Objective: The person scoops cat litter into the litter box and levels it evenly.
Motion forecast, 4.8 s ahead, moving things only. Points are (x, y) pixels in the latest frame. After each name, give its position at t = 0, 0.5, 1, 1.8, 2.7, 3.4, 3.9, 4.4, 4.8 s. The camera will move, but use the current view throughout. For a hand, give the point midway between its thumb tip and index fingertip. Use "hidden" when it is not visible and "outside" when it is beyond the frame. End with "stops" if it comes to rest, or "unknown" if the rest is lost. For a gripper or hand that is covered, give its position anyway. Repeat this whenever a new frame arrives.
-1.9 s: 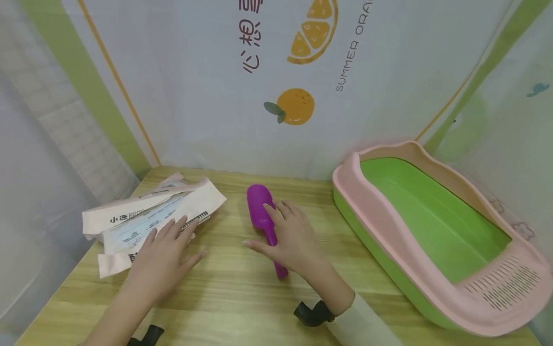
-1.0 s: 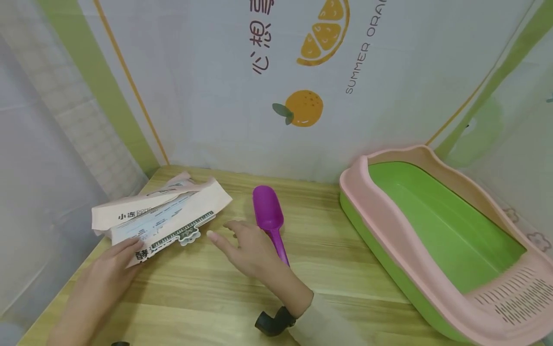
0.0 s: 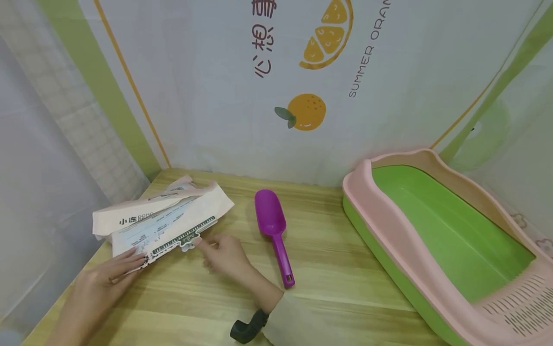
piano-key bag clip: (185, 236) (185, 236) (186, 235) (185, 236) (185, 241) (196, 244) (217, 242) (230, 241) (230, 243)
right hand: (193, 244) (182, 246) (178, 242) (181, 243) (183, 246) (196, 250) (216, 247) (227, 245) (228, 247)

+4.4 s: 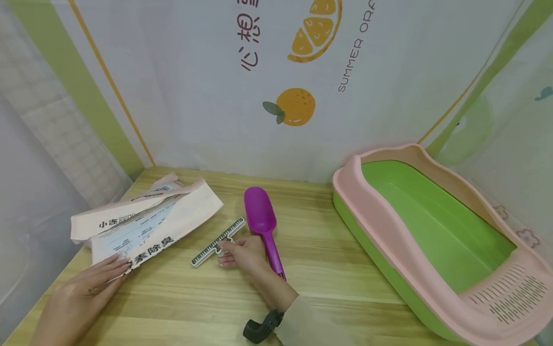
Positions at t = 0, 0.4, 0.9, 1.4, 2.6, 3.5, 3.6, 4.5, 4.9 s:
piano-key bag clip: (219, 242) (218, 244) (218, 250) (219, 247) (219, 247) (231, 235) stops
left hand: (120, 273) (121, 272) (121, 272) (122, 273) (135, 246) (152, 235) stops
right hand: (216, 245) (217, 248) (217, 247) (222, 242) (222, 240) (199, 245) (198, 244) (181, 241) (174, 250)

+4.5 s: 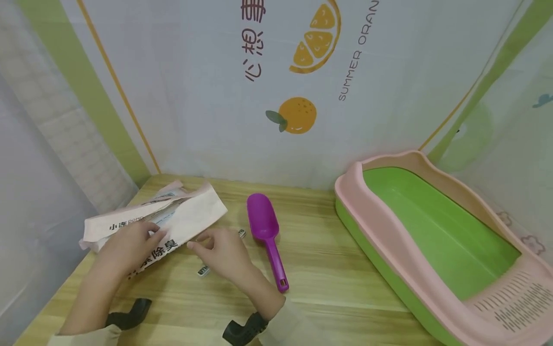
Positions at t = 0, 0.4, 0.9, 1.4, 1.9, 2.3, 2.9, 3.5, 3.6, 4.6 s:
left hand: (158, 234) (156, 237) (160, 242) (166, 254) (167, 257) (168, 256) (168, 255) (165, 255) (164, 255) (161, 250)
right hand: (185, 245) (178, 255) (175, 254) (174, 252) (174, 252) (173, 252) (177, 249) (183, 254) stops

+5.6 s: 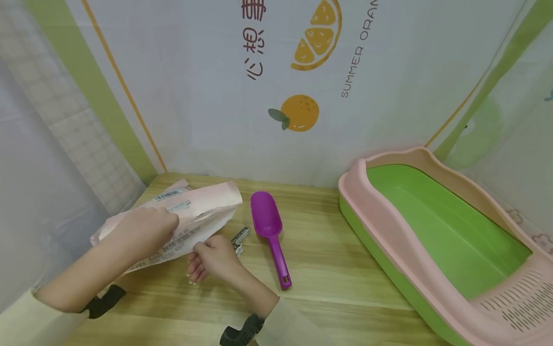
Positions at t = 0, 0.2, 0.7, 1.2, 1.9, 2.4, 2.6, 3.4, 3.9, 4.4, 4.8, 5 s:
left hand: (165, 232) (162, 230) (153, 218) (145, 206) (175, 205) (181, 205) (177, 202) (160, 189) (149, 196) (135, 207) (129, 199) (138, 194)
right hand: (185, 257) (184, 257) (183, 257) (193, 250) (204, 243) (210, 240) (211, 241) (207, 243) (206, 242) (206, 241) (204, 240) (208, 232)

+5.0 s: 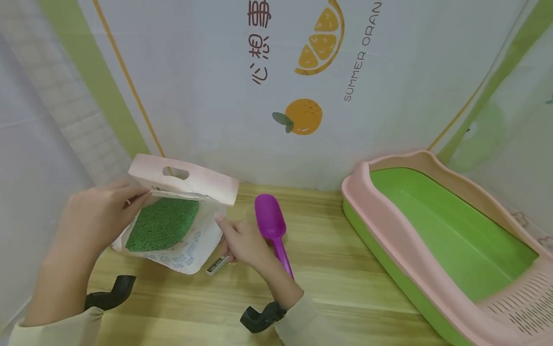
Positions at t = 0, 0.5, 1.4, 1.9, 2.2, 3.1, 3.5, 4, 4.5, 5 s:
pale pink cat litter bag: (174, 215) (173, 215) (181, 212) (184, 214) (186, 214) (186, 214) (185, 214) (187, 215) stops
purple plastic scoop: (273, 230) (273, 230) (273, 227) (275, 228) (274, 227) (278, 229) (273, 233) (261, 242) (237, 242) (224, 239)
left hand: (146, 194) (143, 196) (145, 197) (153, 204) (159, 199) (164, 197) (163, 197) (169, 197) (173, 202) (172, 207)
right hand: (213, 233) (248, 234) (274, 262) (279, 262) (282, 255) (294, 252) (293, 258) (287, 268) (260, 263) (243, 254)

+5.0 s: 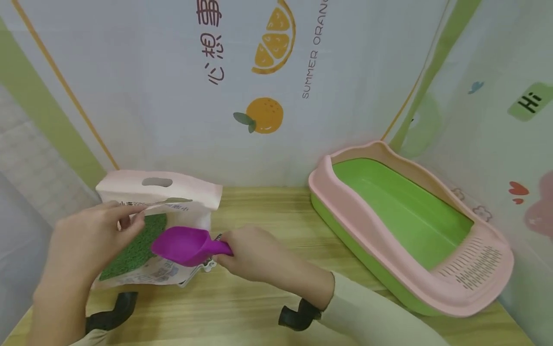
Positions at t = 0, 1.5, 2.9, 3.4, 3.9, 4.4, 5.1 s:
purple plastic scoop: (192, 247) (182, 250) (167, 257) (163, 257) (160, 258) stops
left hand: (131, 221) (132, 208) stops
right hand: (216, 260) (197, 259) (178, 263) (177, 266) (173, 266) (170, 267) (168, 269)

